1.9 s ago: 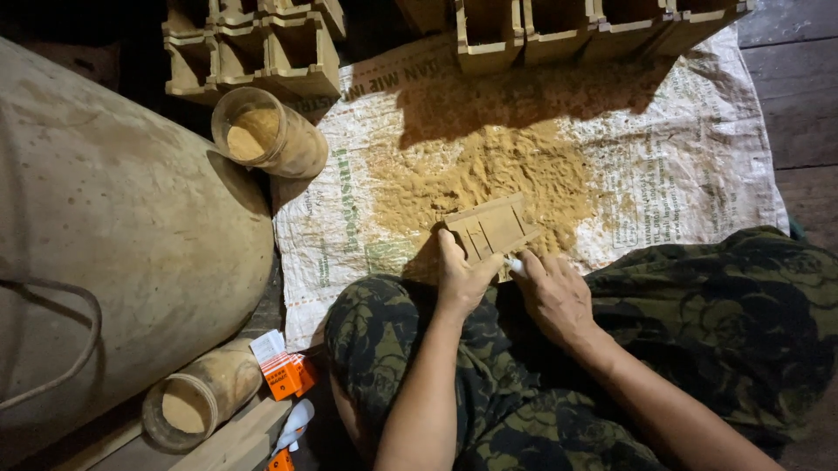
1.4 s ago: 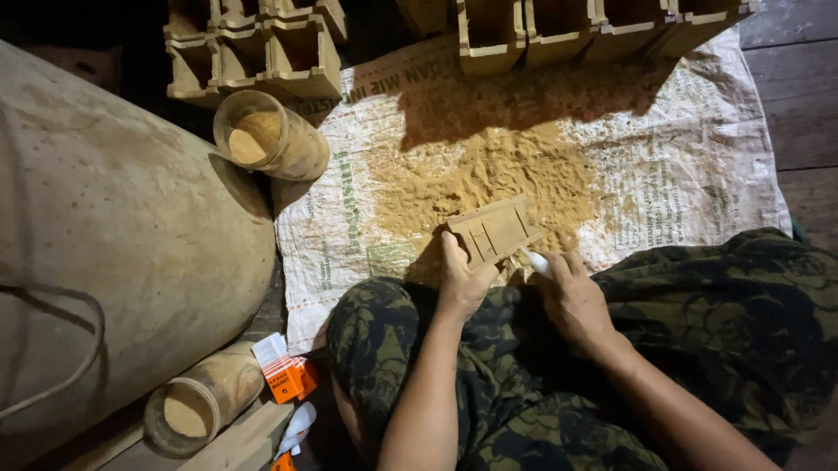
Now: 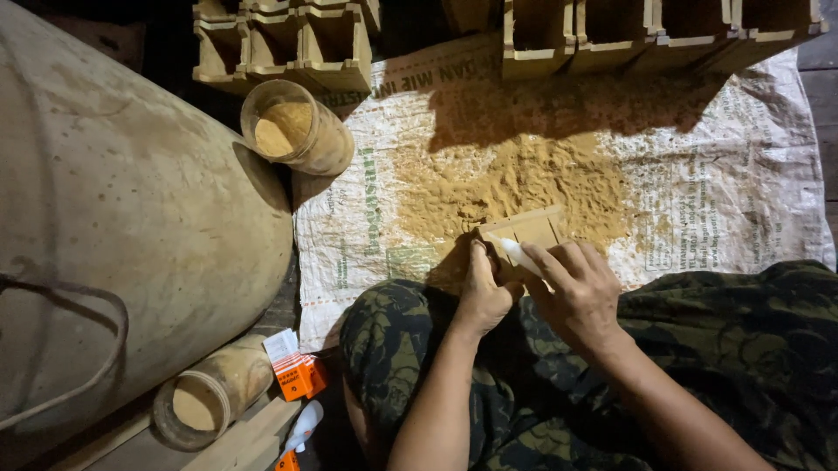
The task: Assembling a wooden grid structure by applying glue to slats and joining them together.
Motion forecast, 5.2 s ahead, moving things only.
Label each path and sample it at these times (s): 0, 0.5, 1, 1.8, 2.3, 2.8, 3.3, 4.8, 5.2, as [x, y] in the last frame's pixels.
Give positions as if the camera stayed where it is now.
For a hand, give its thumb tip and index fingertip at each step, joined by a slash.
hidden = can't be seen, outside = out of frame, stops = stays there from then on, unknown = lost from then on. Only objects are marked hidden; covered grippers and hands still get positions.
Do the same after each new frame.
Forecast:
small white glue bottle: [522, 256] [518, 256] [512, 256] [510, 257] [516, 256] [528, 253] [540, 250] [571, 244] [579, 240]
left hand: [526, 280]/[506, 250] [530, 279]/[511, 249] [535, 276]/[506, 246] [529, 274]/[504, 248] [536, 273]/[511, 238] [532, 287]/[515, 242] [527, 285]/[514, 244] [515, 290]/[501, 234] [518, 289]/[505, 237]
right hand: [534, 262]/[526, 252] [529, 265]/[524, 250] [524, 266]/[519, 250] [518, 264]/[517, 252] [525, 264]/[521, 251] [537, 262]/[537, 252] [550, 257]/[548, 249] [580, 247]/[578, 241] [584, 244]/[586, 238]

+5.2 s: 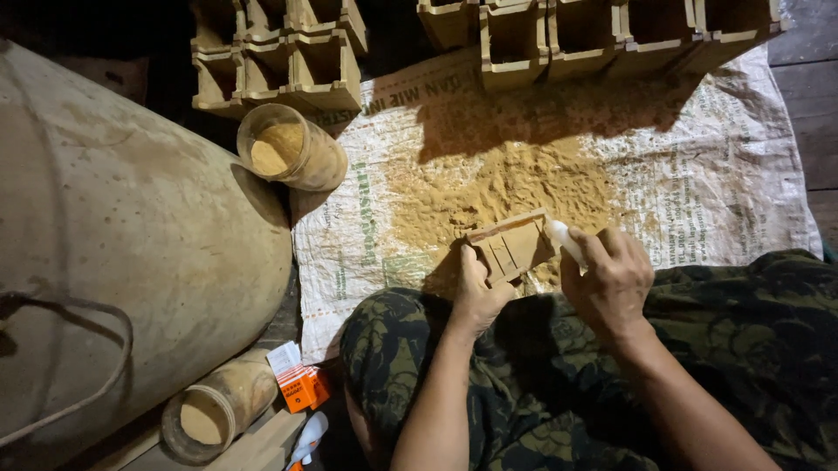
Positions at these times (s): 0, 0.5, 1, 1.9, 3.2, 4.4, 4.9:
small grooved wooden box: [512, 247] [510, 245] [413, 203] [465, 223] [488, 254] [487, 240] [496, 242]
small white glue bottle: [567, 241] [644, 197] [643, 210] [656, 204] stops
left hand: [510, 292]/[495, 242] [491, 292]/[476, 252] [443, 250]/[432, 238] [476, 263]/[444, 218] [464, 260]/[461, 255] [503, 261]/[481, 249] [506, 266]/[487, 251]
right hand: [571, 244]/[572, 238] [631, 208]/[651, 198] [639, 206]/[652, 211] [588, 226]/[590, 216] [561, 223]/[544, 231] [542, 229]/[544, 219] [541, 222]/[546, 209]

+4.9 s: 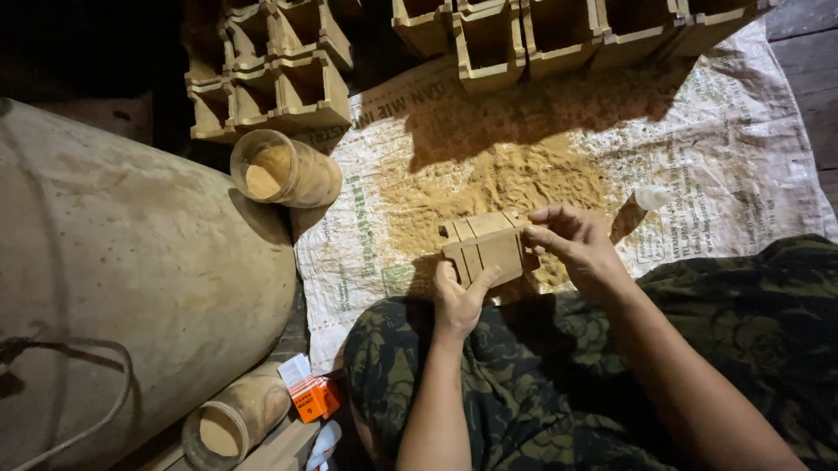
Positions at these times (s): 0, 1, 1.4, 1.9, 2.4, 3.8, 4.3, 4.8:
small grooved wooden box: [487, 249] [490, 250] [493, 250] [498, 250] [493, 249] [478, 242] [504, 246] [506, 246]
left hand: [498, 272]/[479, 258] [500, 278]/[483, 266] [502, 277]/[485, 262] [513, 276]/[492, 265] [508, 275]/[489, 260] [487, 266]/[466, 254] [518, 277]/[500, 261] [515, 282]/[497, 255]
right hand: [526, 228]/[532, 214] [530, 237]/[537, 223] [524, 247]/[541, 223] [518, 247]/[541, 223] [524, 240]/[539, 222] [545, 246]/[547, 239] [527, 236]/[548, 220] [522, 237]/[545, 211]

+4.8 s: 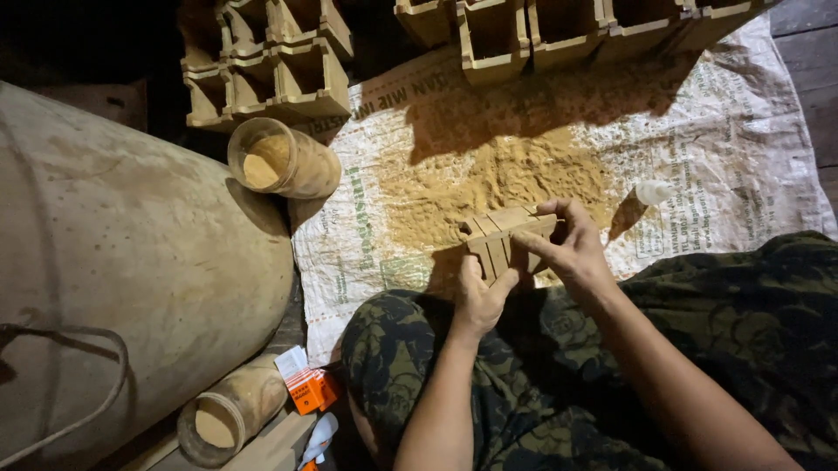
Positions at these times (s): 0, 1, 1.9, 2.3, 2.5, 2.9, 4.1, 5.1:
small grooved wooden box: [507, 239] [507, 238] [504, 237] [508, 240] [512, 239] [435, 226] [511, 244] [495, 236]
left hand: [515, 276]/[497, 248] [515, 277]/[499, 253] [518, 271]/[497, 251] [509, 274]/[497, 246] [506, 278]/[498, 249] [453, 241]/[423, 228] [512, 281]/[505, 262] [501, 265]/[483, 245]
right hand: [524, 230]/[547, 205] [520, 230]/[538, 210] [531, 231]/[548, 201] [508, 239]/[540, 198] [509, 243]/[544, 195] [569, 236]/[570, 218] [518, 246]/[516, 236] [568, 239]/[569, 223]

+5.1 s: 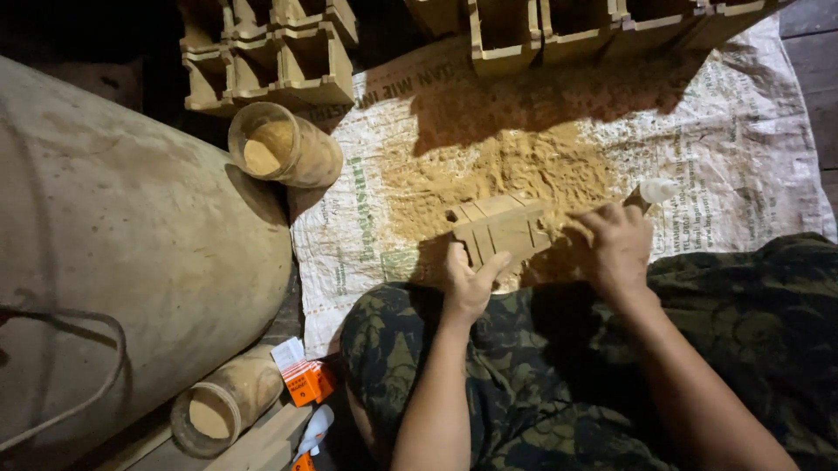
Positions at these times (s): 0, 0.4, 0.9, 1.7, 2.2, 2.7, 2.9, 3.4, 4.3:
left hand: [504, 259]/[486, 239] [507, 261]/[487, 236] [525, 268]/[510, 253] [529, 265]/[507, 230] [518, 268]/[502, 262] [507, 250]/[481, 234] [495, 257]/[472, 232] [513, 265]/[497, 244] [517, 267]/[501, 246]
right hand: [571, 234]/[574, 219] [556, 242]/[558, 243] [514, 225]/[516, 231] [498, 274]/[492, 240] [499, 273]/[501, 227] [564, 233]/[566, 223] [550, 252]/[559, 248] [543, 222]/[545, 226] [488, 276]/[483, 234]

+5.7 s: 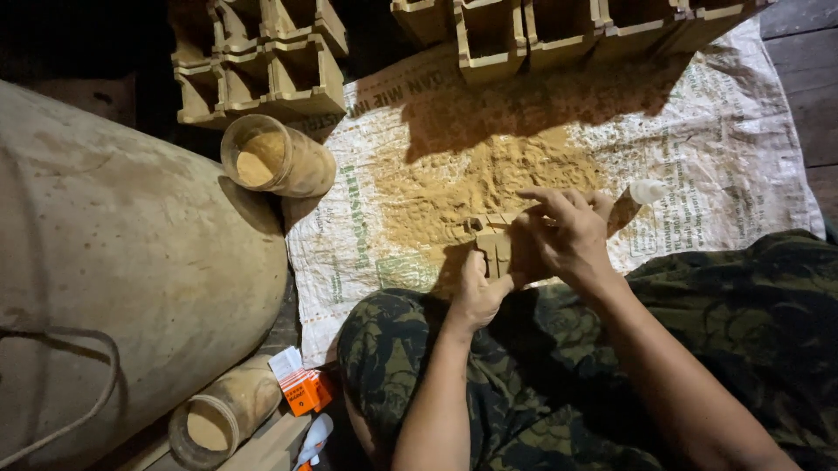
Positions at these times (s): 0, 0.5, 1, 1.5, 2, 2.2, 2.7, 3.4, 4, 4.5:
left hand: [506, 283]/[500, 265] [504, 286]/[501, 269] [502, 286]/[513, 248] [530, 279]/[509, 256] [506, 288]/[510, 275] [508, 284]/[508, 259] [510, 268]/[486, 237] [509, 275]/[490, 247] [502, 272]/[485, 246] [511, 272]/[489, 241]
right hand: [528, 215]/[523, 198] [524, 225]/[514, 217] [494, 280]/[482, 245] [497, 281]/[485, 247] [502, 239]/[505, 231] [513, 221]/[497, 199] [573, 223]/[573, 216] [540, 232]/[539, 230] [531, 244]/[556, 195] [557, 218]/[567, 192]

